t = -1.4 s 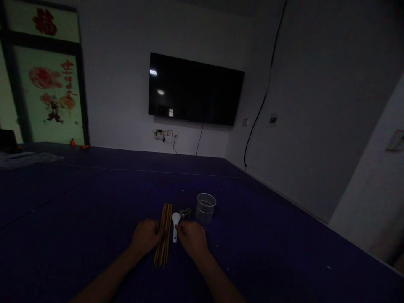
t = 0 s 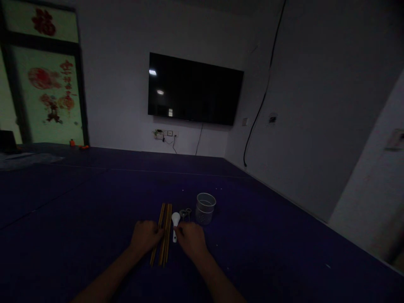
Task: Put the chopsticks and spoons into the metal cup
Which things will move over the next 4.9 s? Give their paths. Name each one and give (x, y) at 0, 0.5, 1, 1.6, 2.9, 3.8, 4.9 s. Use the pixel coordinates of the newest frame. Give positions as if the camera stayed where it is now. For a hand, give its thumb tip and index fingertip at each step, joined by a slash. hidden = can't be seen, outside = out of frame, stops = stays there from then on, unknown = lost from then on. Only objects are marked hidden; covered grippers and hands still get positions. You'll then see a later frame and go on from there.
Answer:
bunch of wooden chopsticks: (158, 233) (157, 233) (158, 232) (158, 231) (159, 215) (197, 217) (220, 200)
left hand: (162, 227)/(155, 239) (162, 229)/(155, 236) (160, 230)/(155, 237) (159, 230)/(155, 237) (159, 219)/(156, 227) (171, 232)/(164, 240) (168, 228)/(164, 239)
right hand: (176, 228)/(177, 235) (176, 228)/(176, 232) (176, 229)/(176, 232) (176, 227)/(176, 231) (176, 223)/(174, 224) (206, 210)/(196, 214) (221, 197)/(217, 195)

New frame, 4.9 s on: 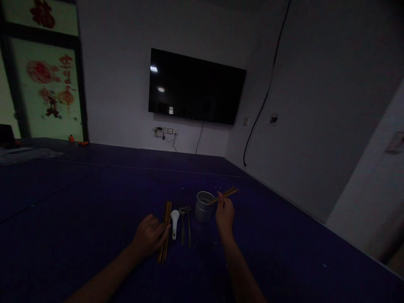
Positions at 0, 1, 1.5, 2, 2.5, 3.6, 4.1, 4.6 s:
left hand: (168, 226)/(163, 235) (167, 225)/(162, 234) (167, 223)/(163, 232) (165, 227)/(159, 237) (165, 230)/(159, 238) (161, 229)/(155, 237) stops
right hand: (221, 196)/(216, 194) (217, 198)/(212, 201) (227, 200)/(223, 201) (180, 215)/(181, 224) (176, 222)/(179, 230) stops

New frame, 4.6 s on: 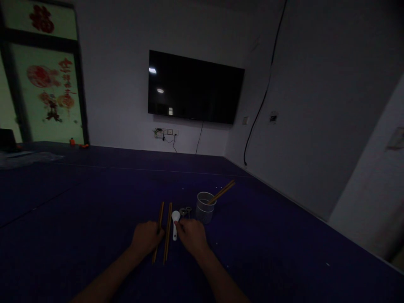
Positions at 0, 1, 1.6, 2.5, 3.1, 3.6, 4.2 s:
bunch of wooden chopsticks: (158, 232) (157, 232) (157, 232) (157, 231) (177, 217) (205, 212) (227, 200)
left hand: (161, 229)/(157, 237) (159, 230)/(156, 236) (159, 230)/(156, 235) (159, 231)/(156, 235) (168, 227)/(165, 232) (171, 228)/(172, 220) (168, 226)/(172, 213)
right hand: (177, 223)/(179, 231) (176, 223)/(179, 231) (176, 224)/(179, 231) (176, 224)/(178, 231) (178, 217)/(175, 216) (207, 208)/(197, 211) (226, 197)/(221, 200)

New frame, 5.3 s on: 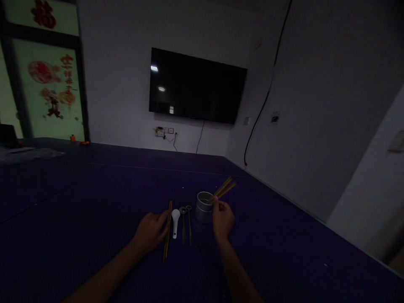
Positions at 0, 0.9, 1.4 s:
left hand: (168, 223)/(171, 213) (170, 227)/(164, 235) (171, 235)/(163, 242)
right hand: (217, 198)/(216, 204) (218, 203)/(213, 197) (227, 203)/(222, 199)

